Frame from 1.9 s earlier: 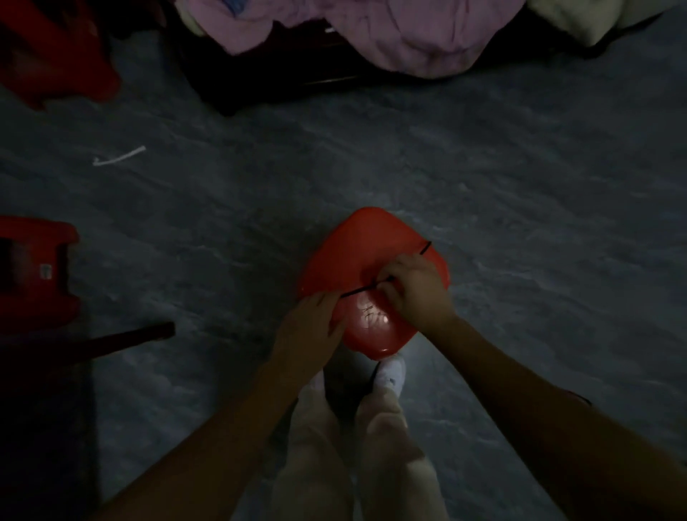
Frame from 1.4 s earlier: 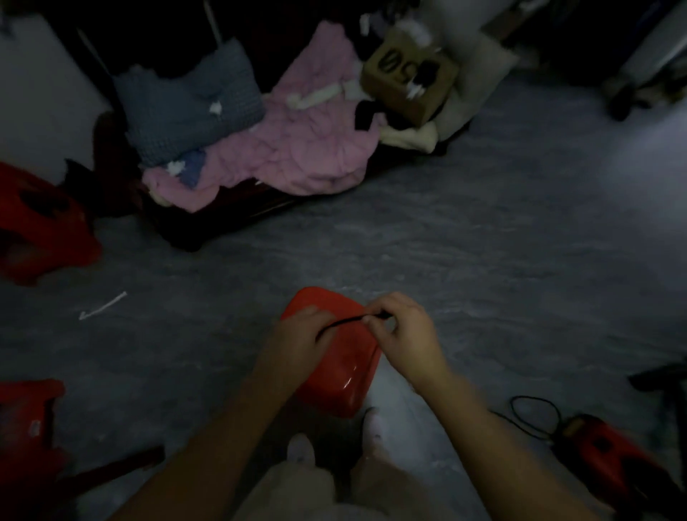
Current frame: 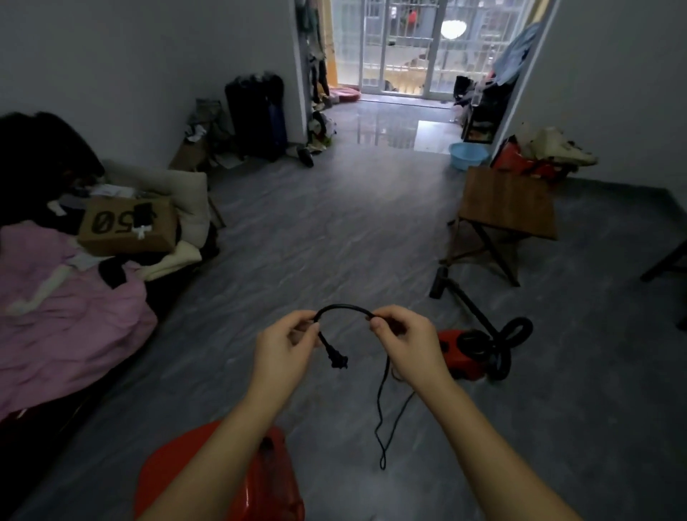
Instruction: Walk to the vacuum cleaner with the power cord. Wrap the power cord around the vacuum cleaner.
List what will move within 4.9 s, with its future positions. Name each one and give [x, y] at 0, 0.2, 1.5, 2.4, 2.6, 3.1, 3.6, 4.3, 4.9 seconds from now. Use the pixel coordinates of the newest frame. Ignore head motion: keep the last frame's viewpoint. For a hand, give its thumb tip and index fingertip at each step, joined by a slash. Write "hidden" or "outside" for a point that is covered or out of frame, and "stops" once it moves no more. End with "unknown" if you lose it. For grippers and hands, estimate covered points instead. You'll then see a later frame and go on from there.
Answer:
black power cord: [360, 309] [344, 276] [399, 156] [403, 181] [383, 191] [359, 209] [388, 197] [413, 242] [403, 278]
left hand: [315, 328]/[322, 319] [306, 296]/[311, 289] [366, 147]/[369, 148] [391, 163]/[393, 165] [377, 171]/[378, 174] [362, 188]/[364, 192] [392, 186]/[392, 191] [420, 225]/[418, 231] [408, 265]/[411, 266]
right hand: [374, 320]/[369, 320] [357, 283]/[352, 283] [394, 169]/[389, 172] [396, 187]/[392, 186] [375, 196]/[373, 194] [354, 211]/[354, 208] [383, 189]/[384, 192] [406, 235]/[411, 240] [396, 274]/[399, 277]

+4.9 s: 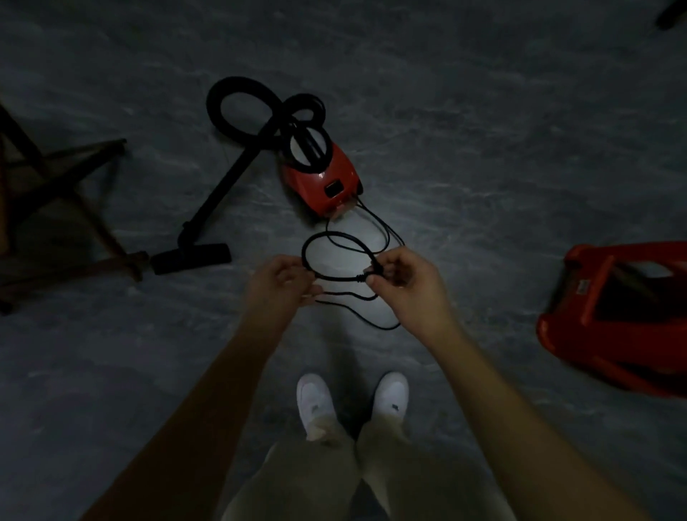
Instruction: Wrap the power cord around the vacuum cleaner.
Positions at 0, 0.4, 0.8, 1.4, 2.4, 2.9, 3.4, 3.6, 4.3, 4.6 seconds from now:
black power cord: [370, 258] [377, 239] [368, 222] [373, 227] [358, 226] [353, 228] [362, 247] [367, 248] [358, 236] [358, 229]
left hand: [311, 272]/[309, 266] [342, 256]/[331, 222] [347, 214]/[349, 204] [336, 205]/[342, 201] [316, 195]/[318, 191] [316, 194]/[315, 191] [345, 218]/[342, 188] [344, 218]/[346, 198] [334, 202]/[330, 195] [328, 201]/[324, 195]
right hand: [370, 281]/[376, 268] [377, 250]/[380, 241] [376, 206]/[379, 187] [374, 201]/[375, 183] [368, 191]/[367, 180] [359, 199]/[356, 177] [356, 209]/[354, 202] [353, 209]/[347, 203] [352, 208]/[350, 205] [357, 200]/[354, 196]

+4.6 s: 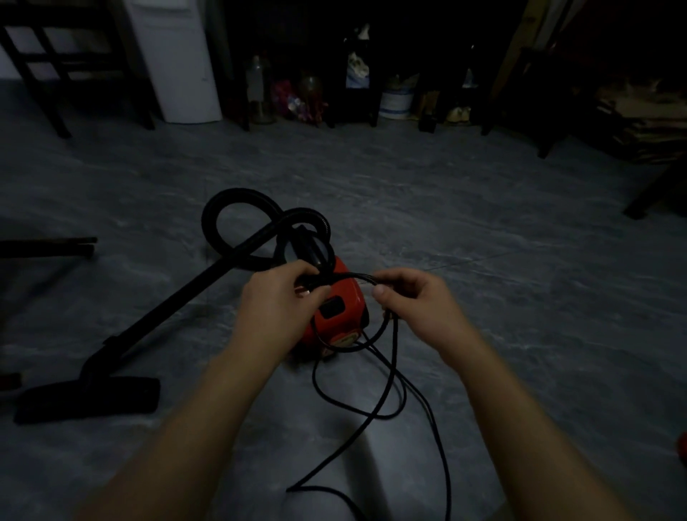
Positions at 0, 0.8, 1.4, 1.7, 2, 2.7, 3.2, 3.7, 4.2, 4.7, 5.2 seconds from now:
black power cord: [374, 339] [375, 342] [377, 357] [384, 375] [391, 382] [371, 330] [380, 339] [378, 358] [369, 333] [372, 331] [379, 345]
left hand: [329, 288]/[323, 279] [328, 280]/[325, 266] [329, 302]/[327, 287] [339, 310]/[339, 297] [349, 319]/[352, 307] [313, 278]/[316, 267] [323, 291]/[320, 277] [332, 316]/[338, 290] [318, 290]/[316, 281] [310, 287]/[311, 283] [330, 310]/[332, 291]
right hand: [375, 288]/[371, 280] [376, 282]/[362, 284] [370, 295]/[355, 291] [367, 304]/[350, 305] [368, 309]/[354, 307] [377, 283]/[370, 279] [388, 285]/[378, 275] [365, 311]/[354, 301] [379, 276]/[370, 272] [376, 281]/[375, 272] [381, 282]/[380, 275]

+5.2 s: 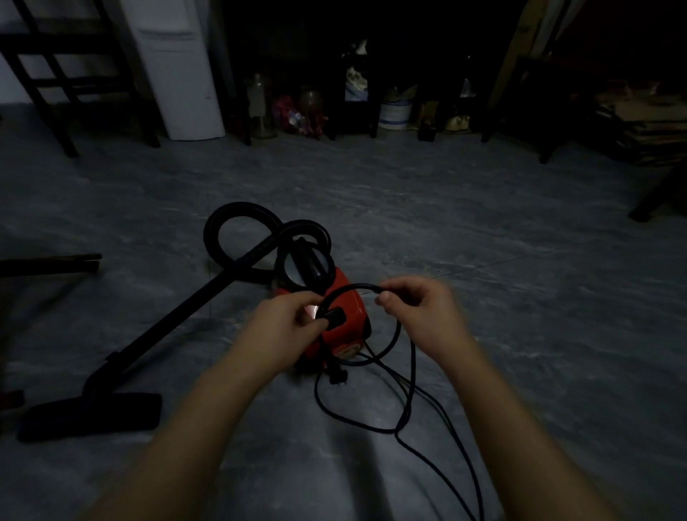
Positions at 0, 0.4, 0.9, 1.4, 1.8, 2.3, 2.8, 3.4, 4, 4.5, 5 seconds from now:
black power cord: [378, 357] [381, 346] [375, 342] [375, 361] [374, 372] [379, 318] [378, 340] [369, 305] [366, 306] [364, 305] [358, 308]
left hand: [328, 322]/[330, 303] [323, 308]/[325, 304] [320, 316]/[317, 313] [334, 327]/[341, 308] [335, 324]/[342, 313] [313, 294]/[317, 291] [323, 312]/[327, 299] [298, 289]/[307, 287] [309, 290]/[315, 288] [310, 286]/[315, 283] [304, 298]/[312, 299]
right hand: [379, 292]/[376, 286] [380, 278]/[376, 278] [384, 290]/[382, 284] [361, 323]/[354, 317] [365, 306]/[360, 301] [401, 281]/[392, 274] [395, 292]/[385, 292] [400, 290]/[398, 278] [392, 294]/[389, 291] [376, 305]/[373, 311] [374, 286]/[373, 280]

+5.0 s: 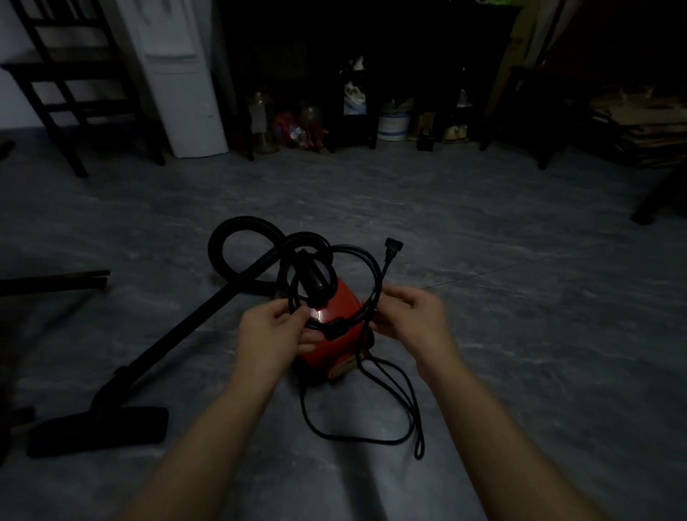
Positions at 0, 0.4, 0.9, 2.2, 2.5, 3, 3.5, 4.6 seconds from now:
black power cord: [359, 318] [358, 314] [364, 334] [358, 388] [360, 358] [357, 364] [361, 379] [365, 353]
left hand: [305, 309]/[313, 310] [304, 302]/[312, 305] [308, 307]/[305, 298] [329, 318]/[334, 310] [304, 299]/[308, 292] [307, 318]/[308, 311] [324, 340]/[331, 324] [314, 314]/[317, 304]
right hand: [373, 296]/[372, 290] [369, 295]/[373, 287] [380, 305]/[380, 292] [366, 307]/[358, 305] [378, 300]/[369, 298] [372, 308]/[363, 302] [363, 326]/[351, 317] [381, 296]/[375, 288]

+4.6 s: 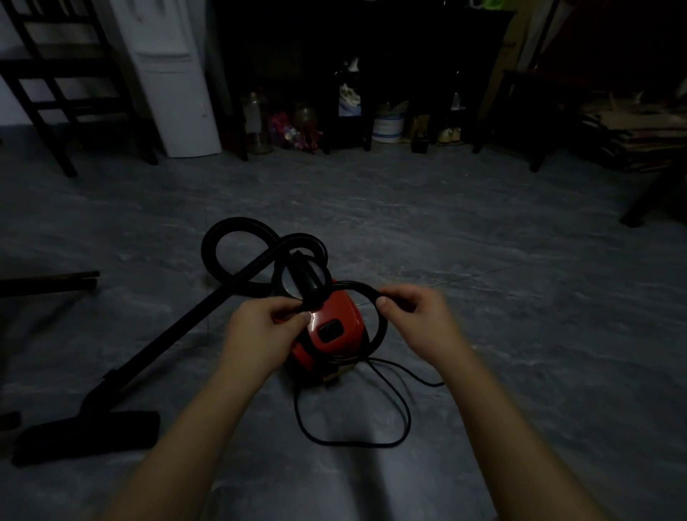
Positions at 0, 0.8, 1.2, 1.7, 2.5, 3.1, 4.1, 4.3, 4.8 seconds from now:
black power cord: [361, 356] [362, 355] [354, 380] [353, 360] [352, 352] [345, 334] [349, 380] [347, 360] [351, 336]
left hand: [309, 316]/[313, 307] [310, 326]/[311, 319] [327, 350]/[329, 329] [311, 318]/[317, 307] [307, 314]/[314, 308] [288, 304]/[295, 305] [315, 333]/[319, 321] [300, 318]/[307, 311] [296, 299]/[304, 298]
right hand: [376, 298]/[371, 290] [374, 306]/[365, 298] [359, 327]/[345, 318] [364, 310]/[360, 301] [365, 311]/[364, 298] [364, 299]/[360, 293] [359, 319]/[353, 312] [376, 304]/[363, 300] [380, 306]/[374, 303]

